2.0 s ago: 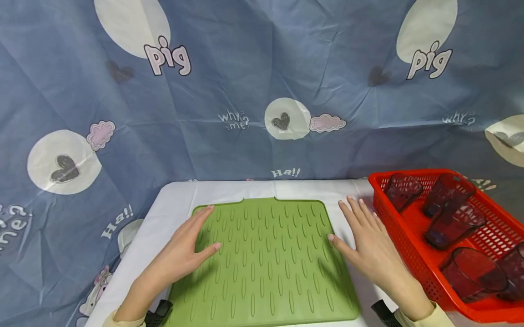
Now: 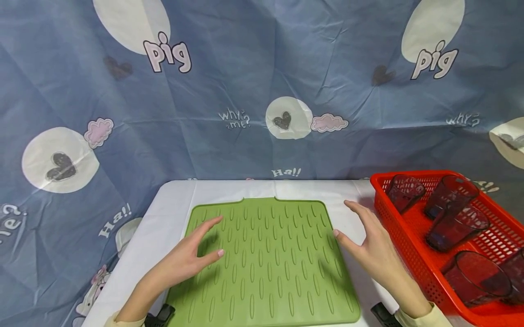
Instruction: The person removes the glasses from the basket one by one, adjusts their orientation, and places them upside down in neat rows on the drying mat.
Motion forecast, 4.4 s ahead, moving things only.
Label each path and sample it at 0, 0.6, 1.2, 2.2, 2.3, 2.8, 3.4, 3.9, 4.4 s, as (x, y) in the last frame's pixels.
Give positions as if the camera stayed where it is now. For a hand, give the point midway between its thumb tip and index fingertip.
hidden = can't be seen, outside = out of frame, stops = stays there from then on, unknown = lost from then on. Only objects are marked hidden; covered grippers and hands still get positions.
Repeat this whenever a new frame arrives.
left hand: (218, 233) (216, 234) (219, 240) (225, 244) stops
right hand: (334, 217) (336, 217) (339, 216) (341, 218) (342, 218) (349, 222) (365, 224) (377, 226) (387, 225)

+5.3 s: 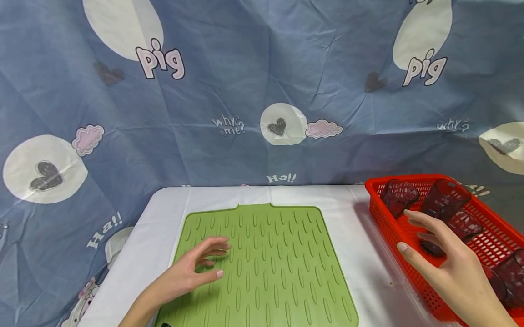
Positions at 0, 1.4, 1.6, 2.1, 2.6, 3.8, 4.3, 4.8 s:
right hand: (392, 230) (427, 224) (431, 224) (440, 223) (449, 225) (473, 239) (469, 246) (460, 256)

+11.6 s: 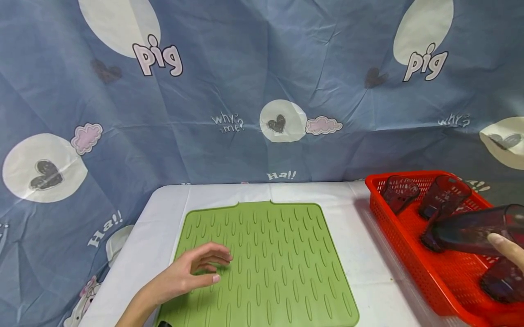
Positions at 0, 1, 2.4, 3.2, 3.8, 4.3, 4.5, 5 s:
dark translucent drinking glass: hidden (464, 218) (419, 212) (406, 208) (393, 207) (383, 208) (379, 209) (373, 211)
left hand: (219, 263) (218, 263) (218, 262) (218, 263) (219, 262) (223, 261) (224, 261) (232, 258)

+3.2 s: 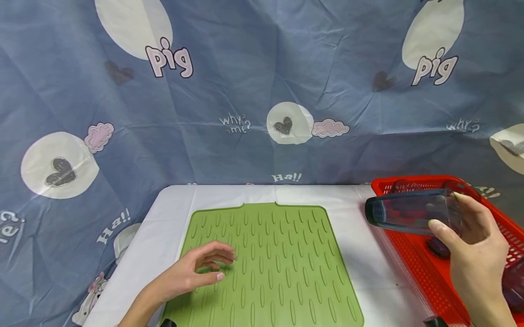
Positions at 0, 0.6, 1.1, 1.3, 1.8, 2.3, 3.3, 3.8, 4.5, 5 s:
dark translucent drinking glass: (413, 213) (400, 211) (389, 212) (385, 213) (379, 214) (371, 218) (351, 226) (343, 230) (337, 232) (329, 238)
left hand: (223, 263) (224, 261) (228, 261) (229, 261) (237, 258) (240, 255) (240, 252) (241, 252) (242, 252) (247, 254)
right hand: (436, 207) (421, 206) (414, 208) (409, 209) (404, 207) (395, 210) (372, 217) (364, 221) (359, 225) (350, 231)

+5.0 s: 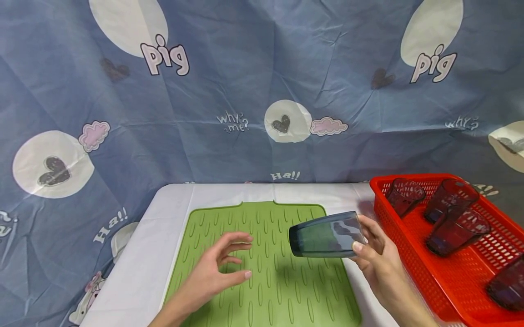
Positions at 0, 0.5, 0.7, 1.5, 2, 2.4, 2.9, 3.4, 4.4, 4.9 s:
dark translucent drinking glass: (327, 237) (316, 243) (310, 248) (294, 263) (287, 268) (287, 267) (286, 267) (285, 265) (282, 261) (278, 259)
left hand: (245, 253) (250, 257) (254, 260) (263, 268) (265, 270) (263, 268) (264, 268) (261, 267) (257, 264) (254, 262)
right hand: (348, 229) (337, 236) (331, 240) (313, 251) (307, 258) (308, 258) (307, 257) (307, 254) (327, 238) (339, 228)

